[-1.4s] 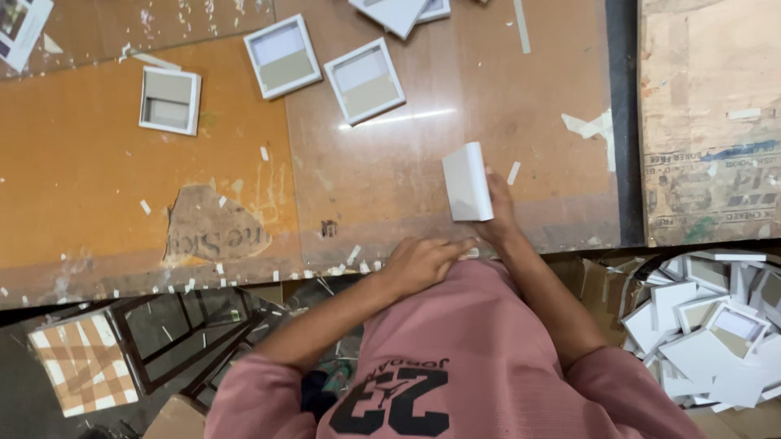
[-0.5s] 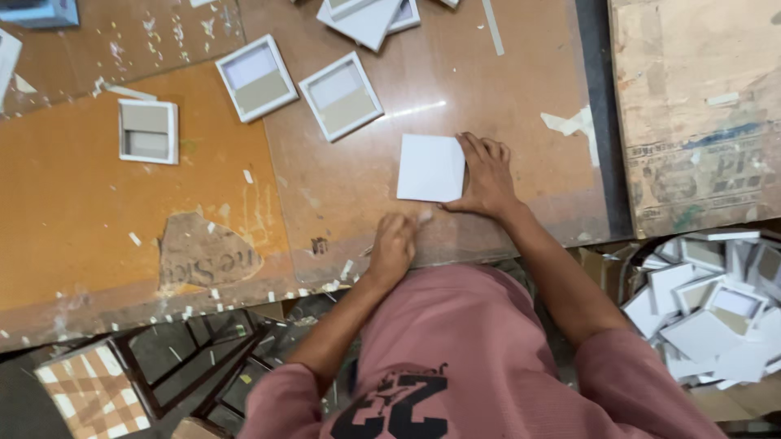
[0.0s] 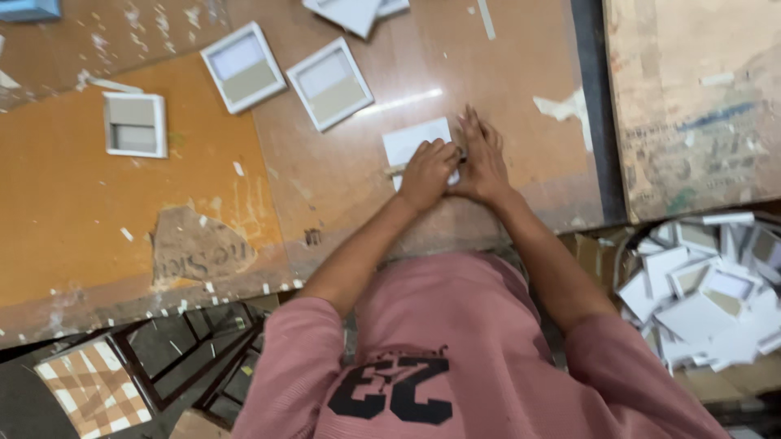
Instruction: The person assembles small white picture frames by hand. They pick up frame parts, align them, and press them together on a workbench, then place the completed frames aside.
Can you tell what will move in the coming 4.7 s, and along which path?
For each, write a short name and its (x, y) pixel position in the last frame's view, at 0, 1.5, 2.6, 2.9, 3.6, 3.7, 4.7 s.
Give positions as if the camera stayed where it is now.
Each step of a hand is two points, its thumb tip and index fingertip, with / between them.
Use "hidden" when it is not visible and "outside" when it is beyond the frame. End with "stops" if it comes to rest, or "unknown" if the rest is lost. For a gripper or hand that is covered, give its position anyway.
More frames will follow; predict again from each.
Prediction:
small white square frame: (420, 154) hidden (729, 306) stops
small white square frame: (330, 84) (344, 90) (399, 139) (402, 170) (399, 204) (405, 196) (424, 169)
flat stick-like smoothing tool: (421, 163) (362, 225) (380, 203) (410, 196) (408, 195) (407, 196) (438, 235)
left hand: (450, 173)/(455, 161) (357, 229)/(359, 220) (376, 219)/(377, 197) (413, 203)/(410, 180) (414, 195)/(418, 205) (414, 197)/(416, 201) (423, 248)/(438, 229)
right hand: (440, 194)/(462, 122) (324, 132)/(333, 92) (414, 184)/(405, 156) (430, 166)/(414, 165) (435, 167)/(412, 182) (438, 179)/(421, 189) (448, 165)/(430, 169)

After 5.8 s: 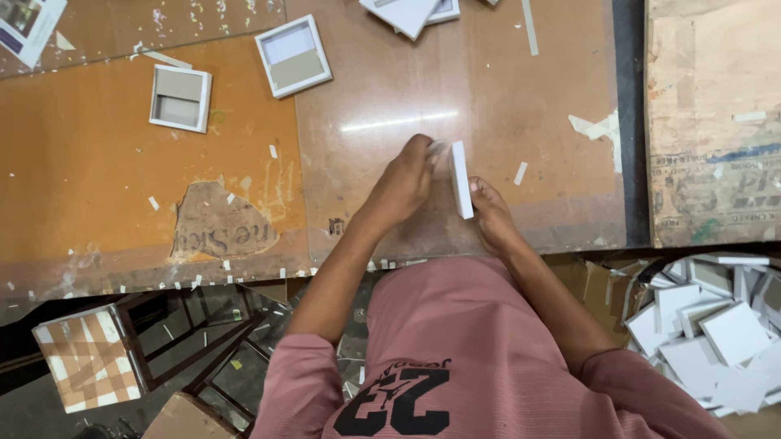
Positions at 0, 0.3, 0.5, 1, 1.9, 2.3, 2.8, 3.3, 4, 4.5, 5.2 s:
small white square frame: (461, 179) (457, 182) (460, 181) (470, 175) (462, 188) (467, 191) (474, 202) (465, 182) (453, 170) (452, 184) (453, 170)
flat stick-like smoothing tool: (434, 152) (459, 190) (470, 204) (457, 188) (425, 171) (410, 175) (464, 200) (395, 168) (406, 221) (423, 226) (413, 215)
left hand: (433, 164)/(434, 148) (460, 197)/(476, 182) (449, 216)/(472, 195) (459, 193)/(461, 173) (454, 173)/(460, 165) (429, 161)/(437, 142) (460, 204)/(478, 192) (417, 160)/(429, 143) (401, 239)/(411, 226) (427, 227)/(431, 214) (430, 216)/(419, 207)
right hand: (472, 183)/(462, 190) (470, 192)/(460, 191) (463, 201)/(461, 192) (459, 221)/(456, 206) (470, 174)/(452, 178) (479, 181)/(462, 181) (480, 194)/(469, 207) (457, 195)/(464, 194) (452, 184)/(453, 177) (458, 168)/(450, 173) (443, 193)/(453, 177)

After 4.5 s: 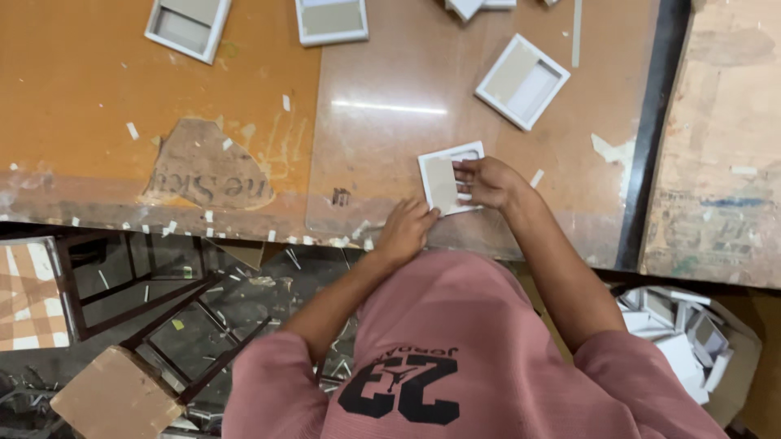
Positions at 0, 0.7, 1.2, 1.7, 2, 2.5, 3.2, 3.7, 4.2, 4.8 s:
small white square frame: (454, 179) (464, 165) (465, 161) (465, 174) (465, 170) (462, 171) (466, 170) (464, 164) (460, 192) (466, 179)
flat stick-like smoothing tool: (427, 215) (418, 201) (416, 169) (391, 170) (384, 173) (405, 171) (390, 208) (398, 158) (422, 176) (470, 197)
left hand: (431, 216)/(438, 203) (436, 206)/(425, 195) (430, 167)/(423, 166) (429, 159)/(431, 148) (420, 175)/(426, 162) (413, 156)/(414, 131) (404, 201)/(413, 186) (432, 160)/(437, 149) (420, 191)/(427, 169) (460, 208)/(458, 201)
right hand: (463, 164)/(454, 168) (450, 186)/(463, 171) (451, 192)/(454, 184) (446, 216)/(458, 197) (444, 211)/(459, 193) (440, 205)/(458, 189) (438, 196)/(450, 184) (443, 205)/(441, 188) (466, 197)/(458, 190) (481, 201)/(463, 207)

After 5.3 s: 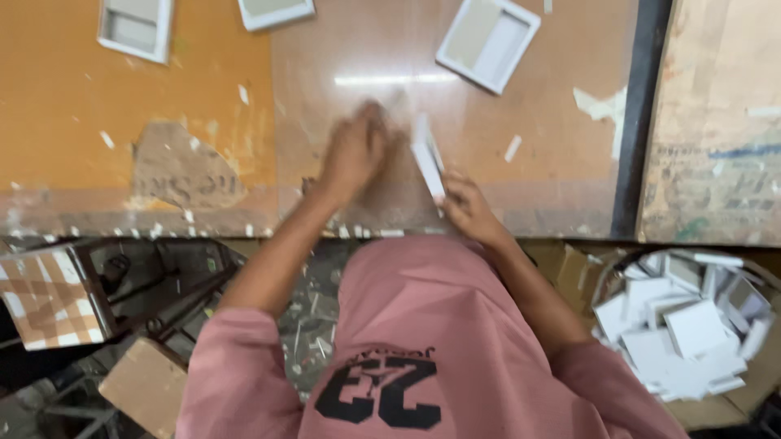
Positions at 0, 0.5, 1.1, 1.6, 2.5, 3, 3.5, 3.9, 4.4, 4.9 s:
small white square frame: (428, 159) (430, 159) (439, 161) (441, 170) (431, 165) (440, 162) (433, 154) (425, 148) (430, 155) (424, 147)
flat stick-like smoothing tool: (388, 112) (441, 195) (432, 166) (405, 114) (448, 188) (420, 146) (397, 112) hidden hidden hidden
left hand: (386, 127)/(391, 112) (432, 202)/(425, 196) (435, 180)/(429, 159) (409, 127)/(407, 101) (437, 197)/(449, 170) (404, 129)/(412, 126) (421, 128)/(428, 117) (391, 173)/(391, 156) (406, 150)/(405, 143) (452, 181)/(457, 170)
right hand: (438, 199)/(440, 197) (428, 204)/(429, 192) (430, 216)/(447, 195) (437, 190)/(447, 176) (429, 199)/(429, 170) (448, 201)/(492, 133) (433, 196)/(464, 130) (419, 201)/(462, 134) (427, 204)/(461, 138) (434, 187)/(479, 126)

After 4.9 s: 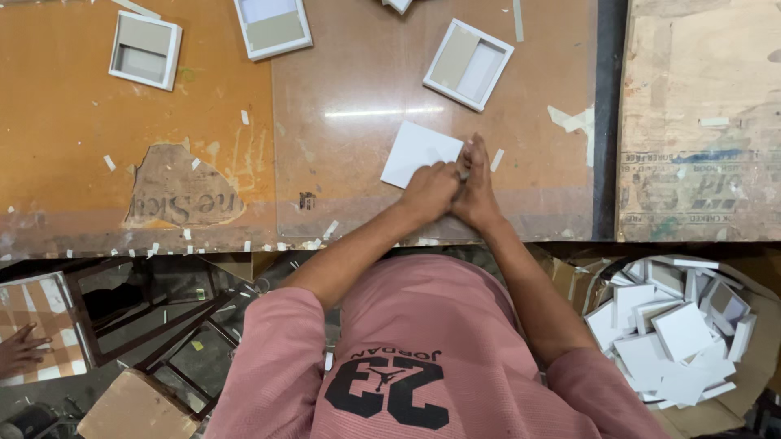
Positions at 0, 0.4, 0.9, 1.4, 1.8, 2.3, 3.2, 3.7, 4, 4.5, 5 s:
small white square frame: (422, 159) (424, 153) (634, 302) hidden hidden hidden hidden hidden hidden hidden hidden
small white square frame: hidden hidden hidden outside (401, 122) (409, 174) (403, 186) (406, 183) (412, 175) (409, 170) (406, 183)
flat stick-like smoothing tool: hidden hidden hidden hidden hidden (369, 176) (370, 192) (371, 200) (375, 170) (359, 182) (341, 195)
left hand: (451, 190)/(456, 179) (429, 202)/(433, 200) (369, 216)/(371, 198) (379, 211)/(376, 190) (336, 188)/(332, 169) (371, 181)/(380, 166) (373, 162)/(378, 149) (359, 211)/(368, 197) (372, 181)/(378, 166) (361, 197)/(365, 180) (333, 206)/(337, 193)
right hand: (434, 196)/(474, 136) (442, 201)/(459, 136) (598, 325)/(698, 310) outside (403, 160)/(416, 146) (397, 215)/(420, 198) (411, 220)/(405, 179) (426, 189)/(400, 176) (430, 208)/(404, 178) (424, 201)/(409, 199) (420, 206)/(420, 200)

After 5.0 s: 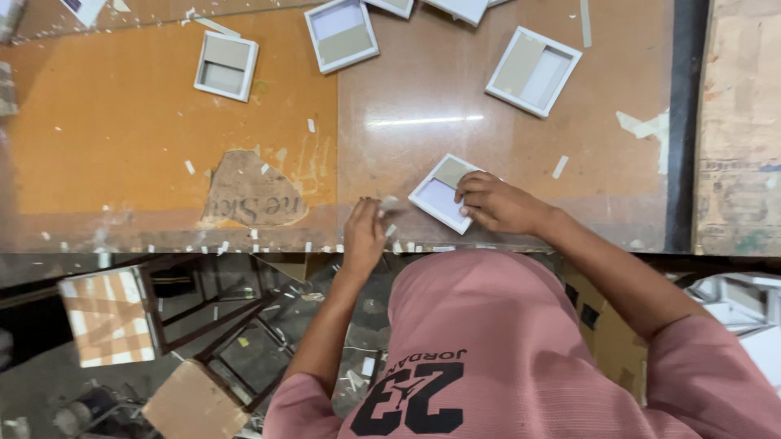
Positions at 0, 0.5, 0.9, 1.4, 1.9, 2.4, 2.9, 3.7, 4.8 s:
small white square frame: (449, 193) (445, 171) (438, 174) (458, 174) (471, 164) (461, 179) (447, 184) (418, 203) (425, 194)
flat stick-like smoothing tool: (384, 205) (440, 191) (441, 188) (437, 188) (437, 186) (457, 180) (406, 155) (447, 193) (410, 180)
left hand: (375, 216)/(380, 203) (427, 215)/(437, 179) (436, 201)/(449, 166) (435, 200)/(436, 173) (438, 199)/(432, 173) (443, 197)/(455, 172) (411, 159)/(410, 142) (440, 208)/(440, 186) (411, 191)/(411, 185)
right hand: (464, 215)/(463, 210) (474, 185)/(464, 196) (467, 190)/(449, 186) (449, 214)/(441, 199) (451, 212)/(447, 194) (497, 174)/(460, 188) (461, 194)/(459, 204) (439, 214)/(437, 203) (439, 208)/(431, 182)

